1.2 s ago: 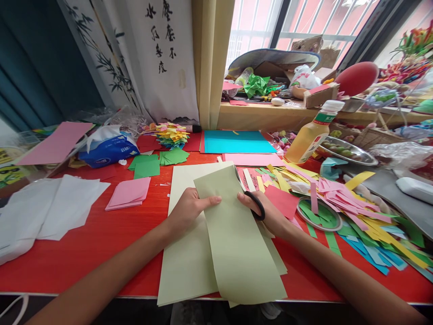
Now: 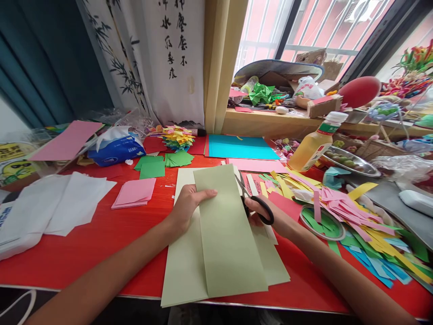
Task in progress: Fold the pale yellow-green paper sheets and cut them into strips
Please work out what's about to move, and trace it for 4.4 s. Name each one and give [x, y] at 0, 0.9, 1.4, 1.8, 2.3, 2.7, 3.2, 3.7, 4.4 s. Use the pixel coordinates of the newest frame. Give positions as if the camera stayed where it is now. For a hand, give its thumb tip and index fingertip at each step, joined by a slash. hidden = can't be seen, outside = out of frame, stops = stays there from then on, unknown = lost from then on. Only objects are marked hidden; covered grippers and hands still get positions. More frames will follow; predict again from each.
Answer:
folded pale yellow-green paper: [229, 230] [240, 240] [241, 243] [241, 243] [242, 246] [236, 233] [184, 219] [196, 208] [198, 205]
black-handled scissors: [251, 200] [253, 201] [253, 202] [253, 200] [253, 201] [267, 183] [235, 199] [217, 206] [217, 206]
long pale yellow-green paper strips: [271, 235] [271, 235] [271, 235] [271, 235] [271, 235] [271, 235] [271, 235] [271, 235] [262, 199]
left hand: [218, 192]/[222, 189] [227, 201]/[232, 194] [228, 203]/[233, 195] [228, 203]/[233, 196] [230, 203]/[234, 196] [219, 193]/[222, 190] [188, 172]/[192, 176] [189, 170]/[197, 170] [190, 170]/[197, 170]
right hand: [242, 200]/[247, 221] [239, 203]/[257, 213] [240, 201]/[250, 216] [240, 202]/[255, 215] [241, 197]/[245, 216] [263, 180]/[257, 196] [232, 205]/[241, 208] [231, 201]/[228, 185] [260, 197]/[260, 196]

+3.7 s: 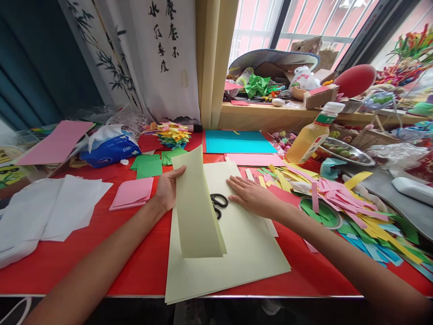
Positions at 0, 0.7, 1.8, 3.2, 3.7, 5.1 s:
long pale yellow-green paper strips: [269, 225] [261, 193] hidden [325, 190] stops
right hand: [231, 196]/[227, 181] [259, 191]/[259, 190] [284, 175]/[273, 171] [230, 185]/[223, 185] [209, 184]/[211, 187] [228, 180]/[234, 186]

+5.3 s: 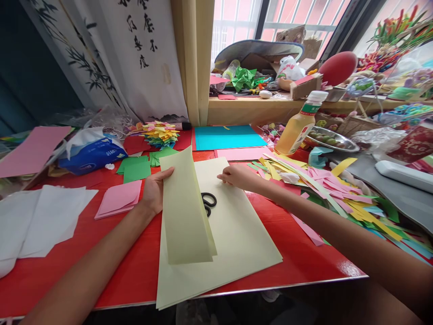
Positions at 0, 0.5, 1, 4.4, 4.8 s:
folded pale yellow-green paper: [185, 209] [186, 209] [187, 210] [174, 230] [214, 204]
left hand: [175, 169]/[184, 169] [176, 169]/[184, 169] [176, 170]/[185, 169] [168, 184]/[173, 200] [195, 172]/[191, 178]
right hand: [220, 176]/[228, 184] [222, 185]/[223, 185] [245, 165]/[248, 169] unknown

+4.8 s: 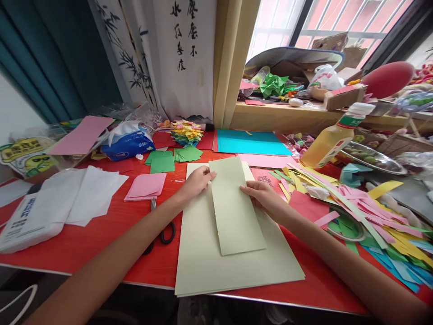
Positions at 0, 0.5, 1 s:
left hand: [219, 172]/[214, 176] [211, 172]/[214, 165] [216, 174]/[218, 168]
right hand: [240, 188]/[235, 191] [246, 190]/[238, 188] [249, 188]/[239, 186]

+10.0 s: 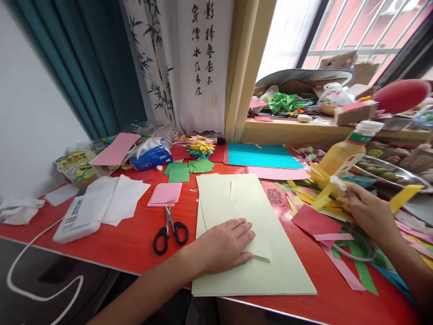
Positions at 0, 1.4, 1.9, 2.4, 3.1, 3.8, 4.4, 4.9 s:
folded pale yellow-green paper: [232, 217] [233, 207] stops
heap of colored paper strips: [352, 212] [377, 218] [377, 218] [367, 224] [358, 230] [343, 230] [345, 223] [346, 222]

